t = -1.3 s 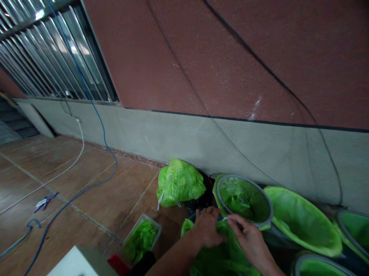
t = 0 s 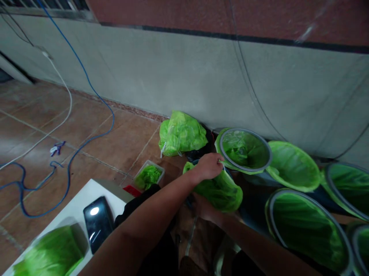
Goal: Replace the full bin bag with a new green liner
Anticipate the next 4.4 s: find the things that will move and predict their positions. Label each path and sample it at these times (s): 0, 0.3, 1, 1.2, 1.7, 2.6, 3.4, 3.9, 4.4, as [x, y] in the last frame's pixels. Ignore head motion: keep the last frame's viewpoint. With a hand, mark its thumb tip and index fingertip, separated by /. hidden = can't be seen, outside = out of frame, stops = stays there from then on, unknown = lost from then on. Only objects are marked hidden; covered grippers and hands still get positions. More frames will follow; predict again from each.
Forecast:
left hand: [220, 164]/[224, 162] [221, 165]/[226, 164] [250, 158]/[254, 154] [252, 159]/[256, 153] [247, 174]/[246, 180] [241, 177]/[239, 185] [242, 171]/[235, 179] [235, 173]/[234, 177] [239, 173]/[245, 176]

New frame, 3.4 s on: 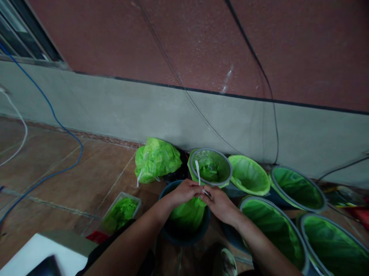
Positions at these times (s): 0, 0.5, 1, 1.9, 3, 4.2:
left hand: [204, 189]/[201, 197] [200, 192]/[201, 196] [201, 191]/[207, 193] [189, 177]/[191, 182] [206, 199]/[205, 204] [205, 188]/[210, 187]
right hand: [201, 196]/[200, 197] [199, 203]/[207, 213] [199, 191]/[199, 191] [207, 188]/[212, 198] [205, 180]/[202, 191] [204, 183]/[204, 187]

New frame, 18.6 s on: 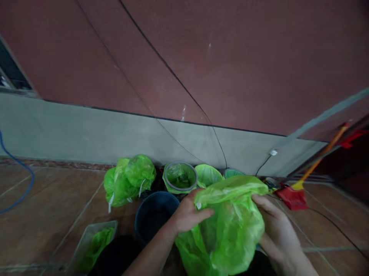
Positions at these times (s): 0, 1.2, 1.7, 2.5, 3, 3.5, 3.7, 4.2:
empty green bin liner: [226, 226] [199, 160] [168, 232] [156, 258] outside outside outside outside

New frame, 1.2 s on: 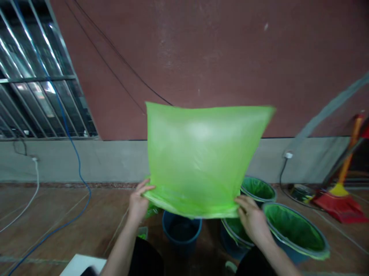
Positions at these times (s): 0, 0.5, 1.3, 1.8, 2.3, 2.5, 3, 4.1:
empty green bin liner: [199, 161] [187, 220] [180, 236] [166, 239] [153, 245] [165, 249] [170, 238] [170, 210]
right hand: [248, 210]/[238, 206] [231, 246]/[225, 238] outside [213, 228]/[212, 224] [201, 209]/[187, 224] [210, 217]/[200, 223] [215, 212]/[215, 203] [198, 217]/[198, 217]

